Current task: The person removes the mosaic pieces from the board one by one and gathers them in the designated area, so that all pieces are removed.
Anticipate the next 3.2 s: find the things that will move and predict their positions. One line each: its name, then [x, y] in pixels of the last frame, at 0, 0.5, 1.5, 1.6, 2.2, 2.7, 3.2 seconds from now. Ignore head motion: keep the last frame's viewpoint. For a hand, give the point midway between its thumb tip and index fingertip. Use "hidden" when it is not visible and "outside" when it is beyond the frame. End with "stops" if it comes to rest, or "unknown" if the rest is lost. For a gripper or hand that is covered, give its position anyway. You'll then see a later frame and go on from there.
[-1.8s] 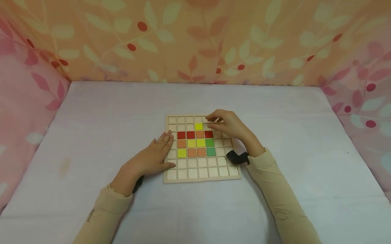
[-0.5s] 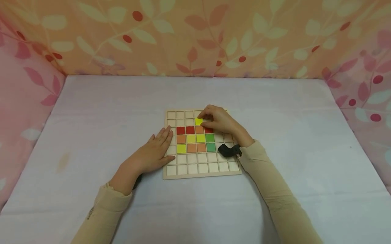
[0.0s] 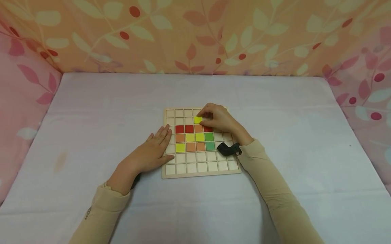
yellow square tile: [198, 120] [201, 118] [202, 118] [203, 117] [214, 114] [225, 113] [232, 111]
right hand: [198, 120] [201, 119] [202, 119] [203, 118] [214, 116] [225, 115] [232, 112]

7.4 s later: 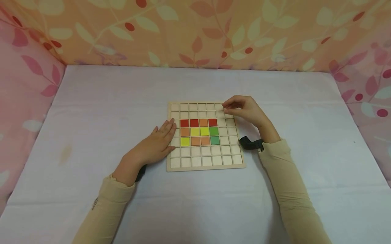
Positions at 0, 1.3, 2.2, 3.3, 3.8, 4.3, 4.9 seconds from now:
red square tile: [185, 123] [185, 123] [185, 123] [184, 123] [184, 122] [187, 120] [192, 119]

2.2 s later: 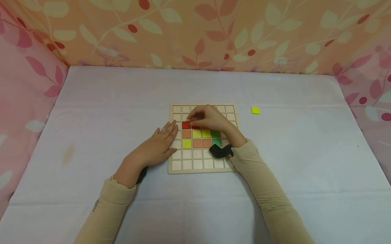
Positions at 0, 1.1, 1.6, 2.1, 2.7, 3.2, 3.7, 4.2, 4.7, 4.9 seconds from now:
red square tile: [186, 125] [186, 125] [186, 123] [189, 122] [194, 120] [201, 119] [209, 118] [214, 120] [219, 118] [222, 119]
right hand: [188, 122] [186, 124] [187, 121] [188, 118] [194, 117] [201, 116] [209, 115] [216, 116] [221, 116] [223, 116]

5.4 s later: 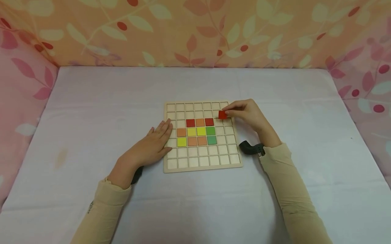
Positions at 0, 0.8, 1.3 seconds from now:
red square tile: [223, 115] [232, 113] [236, 113]
right hand: [224, 111] [234, 109] [239, 110]

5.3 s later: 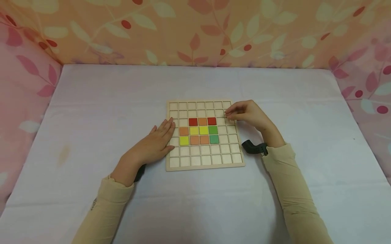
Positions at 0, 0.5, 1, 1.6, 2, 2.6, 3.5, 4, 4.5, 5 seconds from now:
right hand: [226, 115] [216, 115] [208, 116] [199, 117] [196, 117] [193, 119] [192, 120] [193, 119] [195, 117] [196, 116]

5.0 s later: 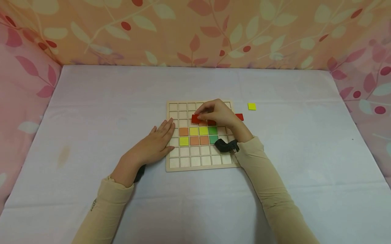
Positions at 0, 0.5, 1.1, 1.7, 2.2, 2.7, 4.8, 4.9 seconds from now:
red square tile: [195, 119] [196, 119] [203, 120] [210, 120] [215, 121] [221, 122] [241, 113] [242, 113]
right hand: [196, 116] [197, 116] [203, 117] [211, 117] [216, 118] [221, 120] [243, 112] [244, 111]

